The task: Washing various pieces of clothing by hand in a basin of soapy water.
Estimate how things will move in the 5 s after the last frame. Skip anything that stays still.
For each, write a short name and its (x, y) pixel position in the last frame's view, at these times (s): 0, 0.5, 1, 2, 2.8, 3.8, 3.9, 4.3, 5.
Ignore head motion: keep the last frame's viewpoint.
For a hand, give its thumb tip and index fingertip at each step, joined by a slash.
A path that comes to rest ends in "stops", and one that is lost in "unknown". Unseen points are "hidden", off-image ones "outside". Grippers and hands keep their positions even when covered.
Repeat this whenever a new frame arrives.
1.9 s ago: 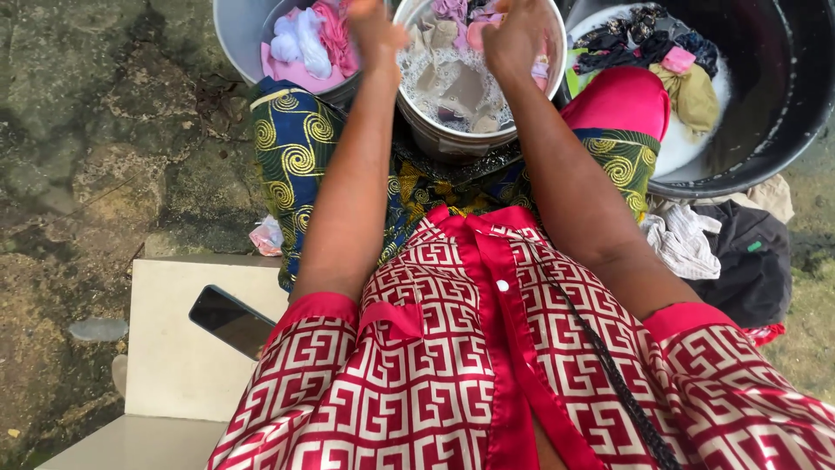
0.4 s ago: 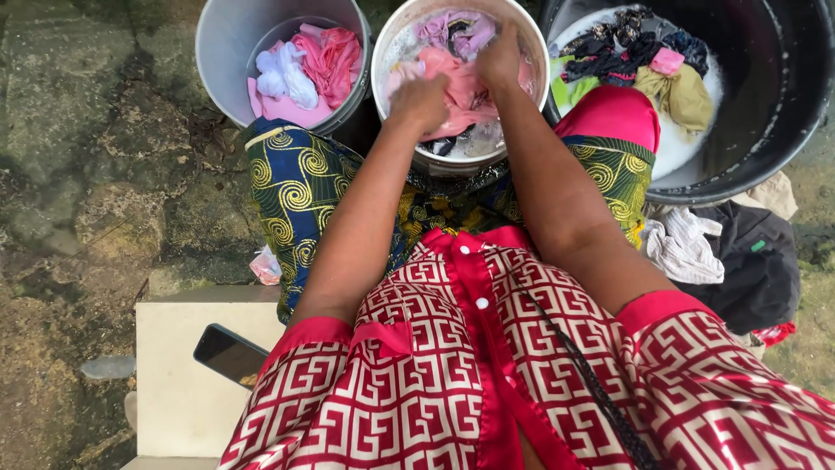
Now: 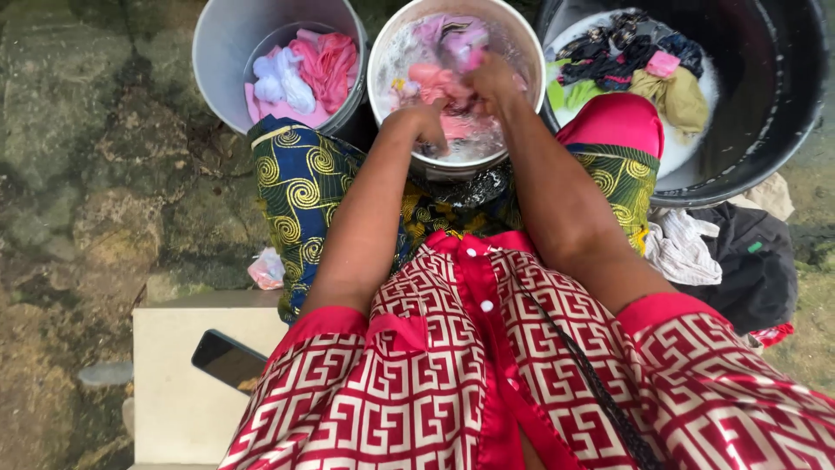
bright pink garment: (474, 60) (469, 67) (450, 61) (462, 87) (495, 46) (464, 100) (469, 105) (471, 71) (443, 102)
salmon pink garment: (441, 91) (452, 128) stops
left hand: (442, 151)/(442, 94) (433, 82)/(415, 37) (410, 64)/(424, 43) (422, 141)/(422, 135) (438, 9)/(457, 15) (452, 24)/(468, 39) (455, 28)/(464, 54) (430, 20)/(443, 33) (422, 86)/(416, 65)

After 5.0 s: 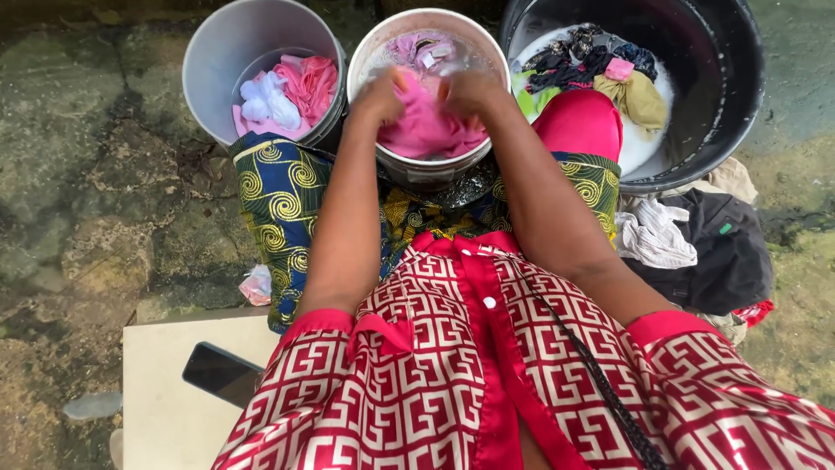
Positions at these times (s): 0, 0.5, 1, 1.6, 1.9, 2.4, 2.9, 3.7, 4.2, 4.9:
bright pink garment: (424, 121) (424, 133) (424, 108) (422, 67) (409, 76) (434, 63) (431, 102) (462, 112) (422, 62) (429, 59)
left hand: (404, 108)/(398, 90) (406, 145)/(410, 136) (418, 147)/(414, 144) (416, 35)/(417, 44) unknown
right hand: (446, 105)/(443, 99) (447, 152)/(436, 142) (428, 155)/(430, 126) (435, 100)/(428, 73) (415, 126)/(417, 97) (484, 14)/(483, 15) (445, 138)/(433, 105) (435, 132)/(434, 118) unknown

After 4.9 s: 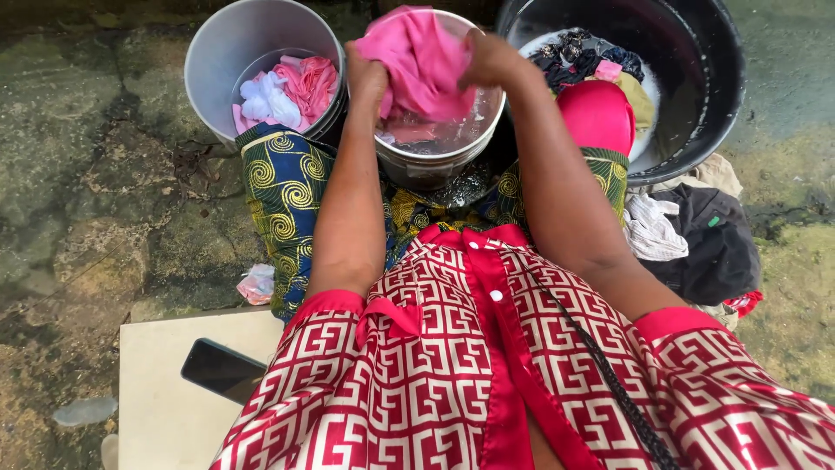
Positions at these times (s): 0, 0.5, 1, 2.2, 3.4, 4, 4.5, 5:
bright pink garment: (420, 65) (437, 61) (391, 68) (435, 116) (349, 49) (385, 41) (410, 38) (334, 46)
left hand: (385, 56)/(379, 45) (426, 69)/(411, 2) (416, 59)/(396, 36) (452, 97)/(444, 88) (367, 38)/(350, 50) (431, 33)/(415, 25) (452, 50)/(442, 47) (371, 29)/(369, 45)
right hand: (458, 83)/(467, 44) (423, 38)/outside (401, 45)/(412, 4) (425, 40)/(448, 48) (432, 82)/(422, 23) (408, 81)/(417, 67) (422, 123)/(424, 119) (395, 104)/(407, 52)

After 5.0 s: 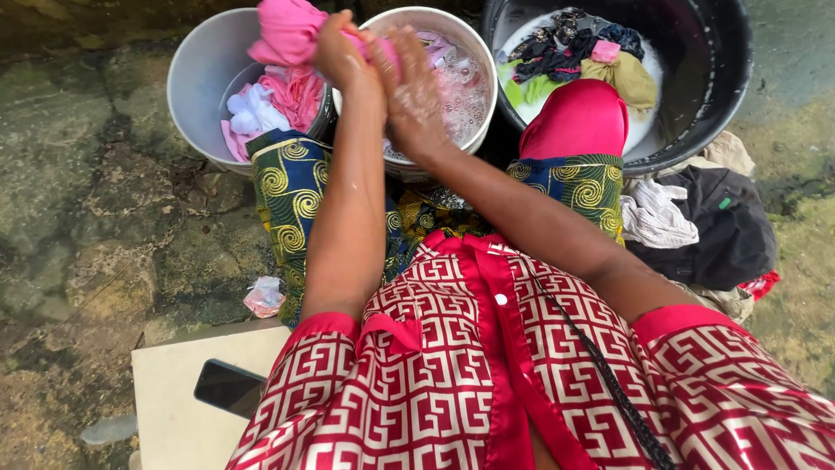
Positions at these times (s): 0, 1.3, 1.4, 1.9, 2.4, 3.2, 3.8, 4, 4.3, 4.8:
bright pink garment: (313, 37) (397, 67) (396, 68) (323, 70) (238, 92) stops
white garment: hidden hidden hidden hidden hidden hidden hidden hidden (396, 76) (406, 96)
salmon pink garment: (454, 102) (454, 102) (454, 102) (454, 102) (454, 102) (424, 86) (412, 122) (415, 124) (450, 98) (450, 98)
lilac garment: (441, 52) (441, 52) (441, 52) (441, 52) (441, 52) (441, 52) (441, 52) (441, 52) (374, 39) (356, 71)
left hand: (345, 15)/(345, 33) (410, 32)/(403, 37) (407, 32)/(400, 39) (318, 37)/(332, 45) (282, 52)/(301, 64) (373, 78)/(372, 88) (400, 113)/(406, 87) (396, 124)/(406, 104) (374, 59)/(367, 50) (388, 124)/(391, 102)
right hand: (375, 93)/(380, 37) (371, 97)/(382, 71) (369, 98)/(381, 72) (358, 109)/(363, 72) (339, 86)/(337, 61) (379, 89)/(390, 85) (416, 66)/(431, 41) (417, 82)/(455, 46) (391, 100)/(400, 67) (430, 124)/(423, 108)

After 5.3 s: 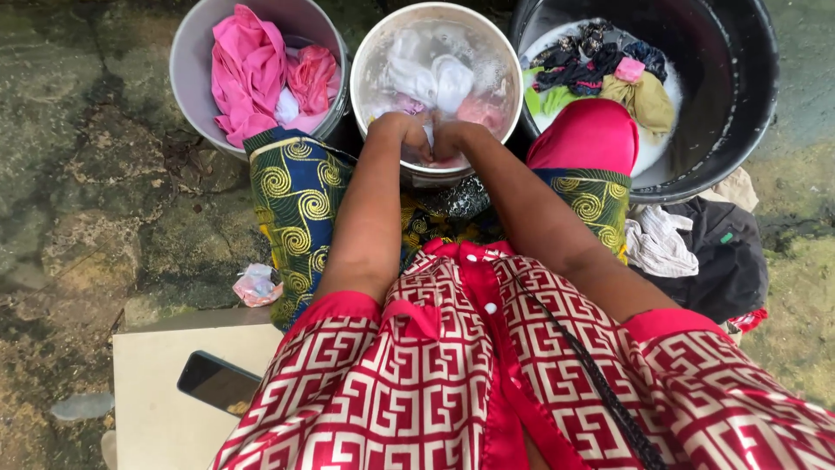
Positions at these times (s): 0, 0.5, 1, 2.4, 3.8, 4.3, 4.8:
white garment: (431, 84) (419, 80) (408, 72) (419, 105) (436, 59) (420, 53) (413, 128)
left hand: (425, 161)/(423, 117) (421, 120)/(413, 121) (411, 77)/(410, 97) (428, 48)/(441, 58) (414, 24)/(421, 13) outside (407, 136)/(414, 117)
right hand: (434, 144)/(434, 108) (446, 115)/(456, 106) (416, 95)/(426, 85) (419, 61)/(425, 64) (431, 57)/(440, 44) (473, 23)/(487, 0) (438, 154)/(438, 145)

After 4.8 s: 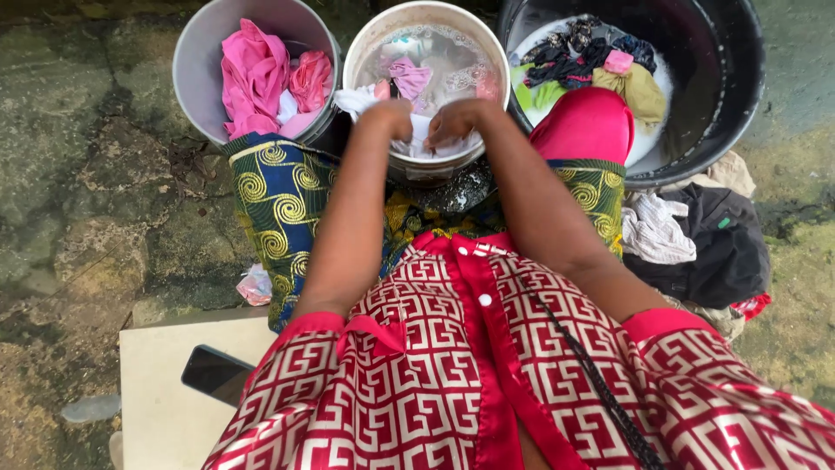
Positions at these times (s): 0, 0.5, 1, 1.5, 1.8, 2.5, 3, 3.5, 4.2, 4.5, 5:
white garment: (407, 124) (423, 134) (411, 107) (396, 72) (433, 83) (390, 61) (414, 71) (434, 56) (443, 69) (436, 92) (407, 75)
left hand: (401, 131)/(407, 114) (408, 150)/(404, 144) (409, 120)/(406, 117) (385, 42)/(410, 44) (423, 49)/(433, 61) (384, 21)/(404, 24) (410, 37)/(422, 43) (366, 38)/(354, 36) (407, 107)/(401, 85) (409, 122)/(409, 117) (417, 76)/(411, 77)
right hand: (431, 148)/(431, 139) (421, 135)/(427, 128) (408, 95)/(422, 93) (366, 50)/(380, 55) (425, 52)/(427, 54) (358, 61)/(382, 28) (410, 42)/(425, 51) outside/(500, 3) (441, 131)/(427, 94) (446, 131)/(437, 113) (415, 73)/(413, 57)

